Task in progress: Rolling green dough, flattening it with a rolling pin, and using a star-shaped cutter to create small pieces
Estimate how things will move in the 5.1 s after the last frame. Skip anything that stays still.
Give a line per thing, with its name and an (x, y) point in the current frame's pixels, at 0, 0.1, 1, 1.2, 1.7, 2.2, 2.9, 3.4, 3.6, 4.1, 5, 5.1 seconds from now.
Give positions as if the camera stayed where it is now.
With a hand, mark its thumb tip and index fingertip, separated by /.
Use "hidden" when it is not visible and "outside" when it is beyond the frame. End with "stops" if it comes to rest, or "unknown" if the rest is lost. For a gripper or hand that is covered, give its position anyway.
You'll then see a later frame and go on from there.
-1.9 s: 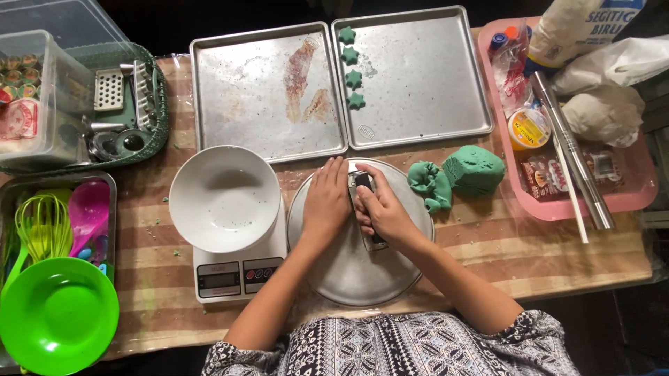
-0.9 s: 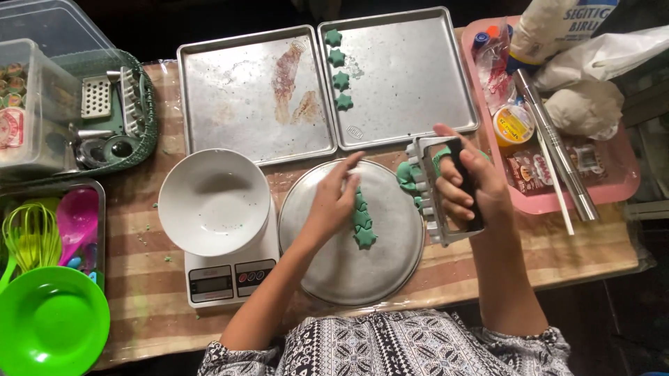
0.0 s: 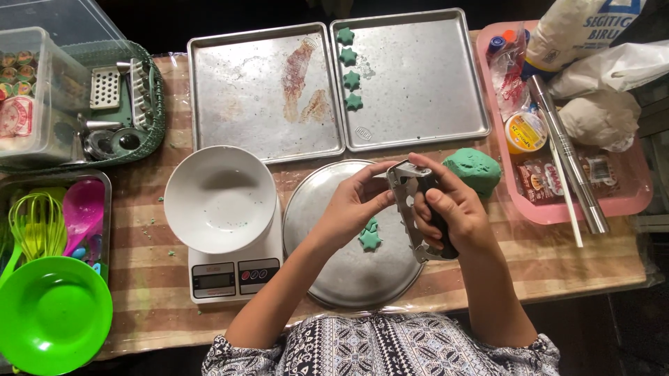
metal cookie cutter with black handle: (420, 211) (418, 212) (469, 206) (482, 208) (432, 207) (411, 193) (413, 188) (415, 188) (413, 195) (412, 196) (406, 200) (406, 201)
green dough star: hidden hidden hidden hidden hidden hidden hidden (401, 179) (403, 183) (401, 186) (391, 197) (390, 198)
left hand: (401, 193)/(400, 159) (399, 194)/(399, 162) (418, 178)/(414, 180) (444, 190)/(450, 174) (399, 164)/(416, 155) (389, 174)/(391, 153) (404, 191)/(398, 160) (412, 197)/(403, 161) (407, 196)/(407, 163) (407, 199)/(407, 165) (407, 208)/(397, 163) (405, 208)/(398, 173)
right hand: (432, 192)/(414, 155) (426, 197)/(410, 160) (495, 191)/(488, 146) (510, 194)/(499, 149) (450, 189)/(437, 149) (419, 196)/(415, 180) (419, 200)/(409, 188) (412, 200)/(406, 189) (415, 203)/(414, 188) (418, 210)/(415, 194) (421, 203)/(408, 190) (417, 201)/(404, 189)

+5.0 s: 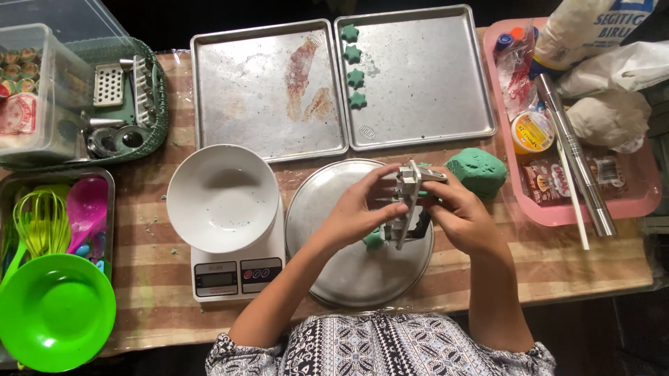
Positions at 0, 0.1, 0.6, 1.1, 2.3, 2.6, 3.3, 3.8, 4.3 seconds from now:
metal cookie cutter with black handle: (410, 202) (409, 202) (361, 163) (64, 77) (112, 95) stops
green dough star: (394, 198) (393, 199) (387, 205) (387, 205) (387, 159) (362, 118) stops
left hand: (410, 209)/(401, 164) (409, 209)/(401, 173) (367, 174)/(346, 132) (73, 74)/(43, 64) (349, 212)/(351, 180) (347, 222)/(351, 194) (342, 219)/(348, 193) (342, 214)/(347, 190) (351, 212)/(356, 194)
right hand: (424, 204)/(411, 191) (420, 202)/(407, 190) (456, 202)/(453, 184) (410, 207)/(400, 194) (388, 171)/(385, 149) (360, 124)/(366, 110) (371, 118)/(360, 115) (380, 127)/(365, 120) (382, 197)/(373, 192)

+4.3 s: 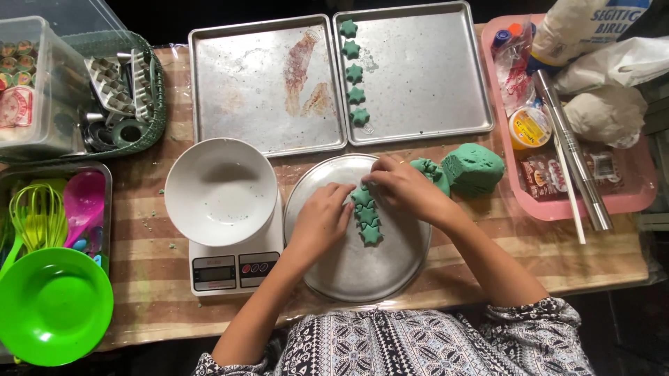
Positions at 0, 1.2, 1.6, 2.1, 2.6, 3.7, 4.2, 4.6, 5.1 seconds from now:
green dough star: (362, 195) hidden hidden (367, 199) (367, 196) (363, 177) (362, 184) (363, 189) (365, 183)
left hand: (350, 206)/(355, 188) (364, 199)/(367, 197) (366, 202)/(368, 193) (365, 207)/(364, 194) (368, 204)/(367, 191) (362, 179)/(362, 167) (364, 180)/(369, 171) (373, 191)/(367, 179) (373, 188)/(372, 172)
right hand: (381, 191)/(373, 186) (403, 197)/(392, 191) (399, 197)/(390, 192) (382, 201)/(370, 188) (373, 207)/(367, 177) (376, 191)/(373, 172) (384, 179)/(379, 181) (376, 190)/(374, 183) (383, 186)/(378, 178)

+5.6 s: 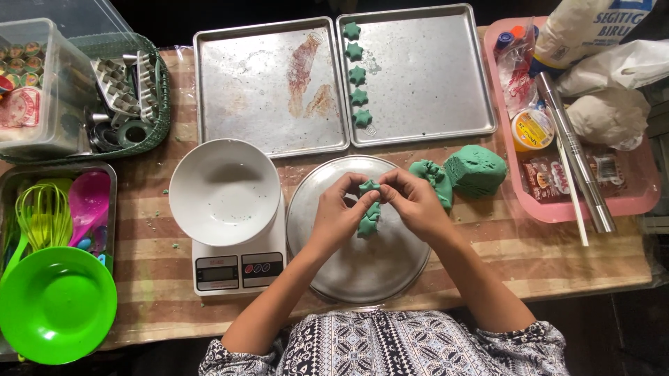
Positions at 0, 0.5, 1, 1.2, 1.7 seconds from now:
left hand: (379, 192)/(371, 183) (368, 184)/(369, 169) (375, 189)/(375, 180) (369, 185)/(374, 173) (374, 198)/(372, 186)

